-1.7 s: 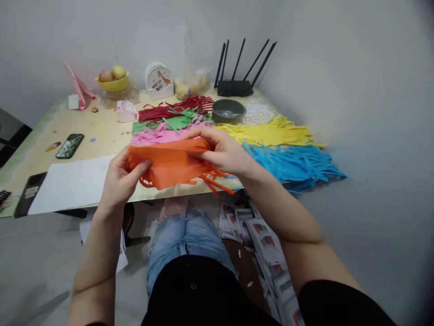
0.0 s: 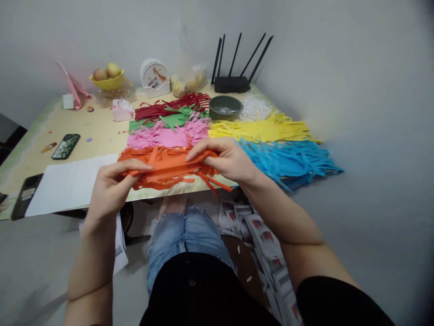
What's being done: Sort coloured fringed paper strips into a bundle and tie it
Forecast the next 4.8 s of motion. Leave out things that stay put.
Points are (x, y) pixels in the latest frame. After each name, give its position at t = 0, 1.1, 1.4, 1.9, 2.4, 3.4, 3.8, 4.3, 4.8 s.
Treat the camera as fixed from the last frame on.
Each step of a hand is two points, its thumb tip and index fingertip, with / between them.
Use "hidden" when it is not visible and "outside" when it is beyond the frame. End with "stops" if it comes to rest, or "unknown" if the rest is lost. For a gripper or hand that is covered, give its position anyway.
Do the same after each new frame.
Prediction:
orange fringed paper sheet: (168, 169) (167, 166) (169, 169) (168, 166) (168, 168) (175, 168) (174, 164) (181, 137) (167, 129)
left hand: (144, 171)/(148, 170) (148, 171)/(148, 166) (147, 175)/(150, 176) (152, 174)/(151, 169) (151, 173)/(152, 168) (168, 169)/(170, 170) (164, 166)/(175, 161) (179, 134)/(178, 130) (153, 110)/(157, 118)
right hand: (194, 159)/(188, 163) (188, 161)/(184, 160) (187, 161)/(183, 162) (186, 162)/(179, 157) (185, 165)/(178, 164) (190, 171)/(181, 171) (175, 165)/(177, 172) (181, 135)/(179, 135) (218, 98)/(221, 99)

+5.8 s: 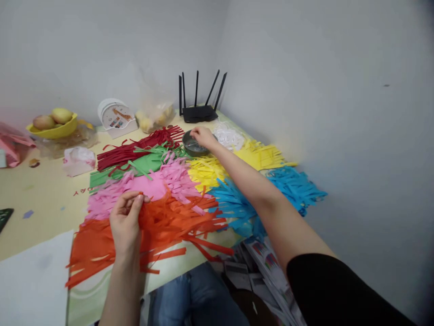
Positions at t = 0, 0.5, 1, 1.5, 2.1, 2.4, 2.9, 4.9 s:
orange fringed paper sheet: (144, 217) (146, 244) (132, 304) (132, 309) (131, 309) (129, 312) (118, 316) outside
phone with green patterned face: (4, 218) (4, 218) (4, 218) (4, 218) (4, 218) (4, 218) (4, 218) outside
small clear tie: (191, 135) (147, 221) (127, 277) (123, 288) (124, 288) (123, 294) hidden hidden
left hand: (141, 195)/(139, 195) (144, 222)/(143, 219) (126, 280)/(126, 277) (121, 291)/(123, 284) (128, 289)/(123, 283) (125, 295)/(118, 291) (114, 298)/(111, 288) outside
right hand: (190, 135)/(190, 138) (144, 224)/(147, 212) (122, 287)/(128, 271) (119, 303)/(123, 283) (115, 314)/(126, 287) (117, 309)/(119, 300) (99, 298)/(110, 290) (172, 246)/(166, 243)

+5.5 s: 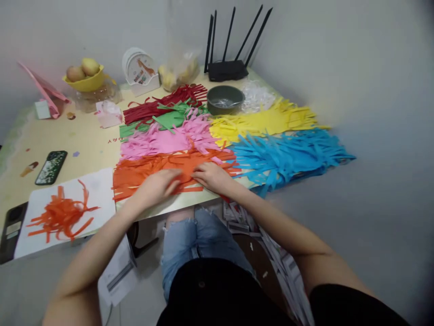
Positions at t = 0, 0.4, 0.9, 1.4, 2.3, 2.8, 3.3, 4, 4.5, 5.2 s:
orange fringed paper sheet: (178, 170) (178, 170) (185, 172) (181, 179) (172, 175) (146, 166) (151, 175) (179, 224) (205, 252) (198, 234)
left hand: (172, 178)/(174, 169) (144, 176)/(138, 172) (178, 179)/(177, 176) (171, 172)/(172, 171) (164, 169)/(166, 173) (124, 161)/(131, 160) unknown
right hand: (193, 178)/(191, 178) (194, 177)/(192, 177) (194, 175)/(194, 174) (184, 180)/(180, 175) (176, 180)/(173, 174) (171, 171)/(170, 165) (170, 174)/(166, 167) (188, 167)/(187, 165) (213, 170)/(203, 178) (193, 178)/(197, 171)

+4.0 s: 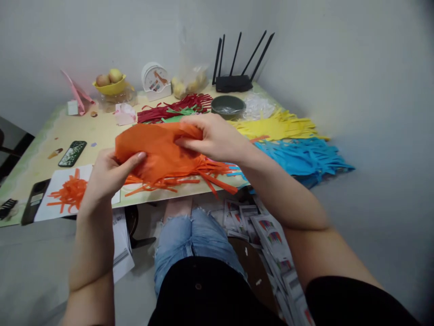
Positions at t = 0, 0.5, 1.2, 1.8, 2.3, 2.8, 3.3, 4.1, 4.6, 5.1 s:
orange fringed paper sheet: (159, 152) (168, 157) (169, 158) (173, 160) (178, 157) (177, 158) (180, 159) (179, 160) (180, 160) (182, 164)
left hand: (144, 155)/(141, 157) (140, 167)/(139, 170) (152, 177)/(141, 174) (156, 166)/(155, 167) (151, 171)/(153, 173) (160, 168)/(151, 161) (157, 167)/(157, 162) (162, 170)/(160, 164) (162, 170)/(163, 164) (169, 176)/(172, 175)
right hand: (178, 143)/(179, 143) (199, 150)/(190, 155) (184, 156)/(189, 152) (187, 154)/(191, 154) (203, 159)/(194, 165) (189, 159)/(188, 154) (192, 158)/(186, 157) (194, 160)/(188, 156) (192, 163)/(186, 162) (198, 168)/(189, 172)

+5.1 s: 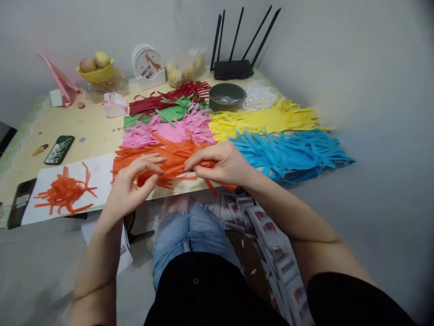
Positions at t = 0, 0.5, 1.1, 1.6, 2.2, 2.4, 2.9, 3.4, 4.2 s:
orange fringed paper sheet: (173, 170) (181, 159) (193, 126) (200, 37) (169, 113) (173, 123) (167, 144) (157, 161) (157, 167)
small clear tie: hidden hidden hidden hidden (219, 85) (200, 95) (171, 140) (160, 156) (159, 160)
left hand: (162, 177)/(165, 175) (173, 165)/(177, 163) (180, 129)/(181, 128) (144, 124)/(146, 123) (156, 130)/(154, 131) (165, 127)/(164, 129) (166, 144)/(164, 144) (158, 158)/(161, 158) (159, 164)/(155, 165)
right hand: (194, 167)/(185, 172) (185, 165)/(179, 162) (182, 127)/(181, 127) (216, 89)/(218, 93) (219, 85)/(217, 83) (201, 94)/(201, 93) (170, 136)/(175, 141) (158, 158)/(166, 156) (161, 161)/(159, 161)

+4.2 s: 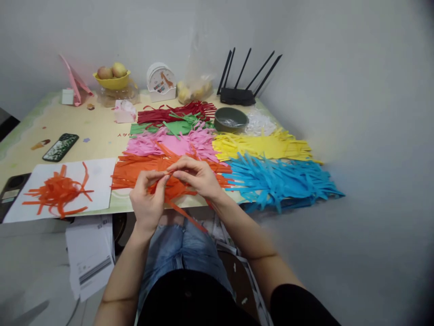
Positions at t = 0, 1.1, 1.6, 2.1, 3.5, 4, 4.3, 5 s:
orange fringed paper sheet: (171, 182) (159, 184) (8, 160) hidden (69, 178) stops
blue fringed paper sheet: hidden hidden hidden hidden (174, 71) (171, 170) (173, 158) (184, 162)
left hand: (167, 177)/(163, 177) (163, 181)/(163, 180) (65, 164)/(56, 166) unknown
right hand: (171, 174)/(168, 174) (163, 171)/(163, 176) (192, 180)/(187, 176) (317, 185)/(306, 177) (305, 173)/(294, 167) (182, 169)/(171, 162) (207, 154)/(195, 152) (206, 158)/(197, 149)

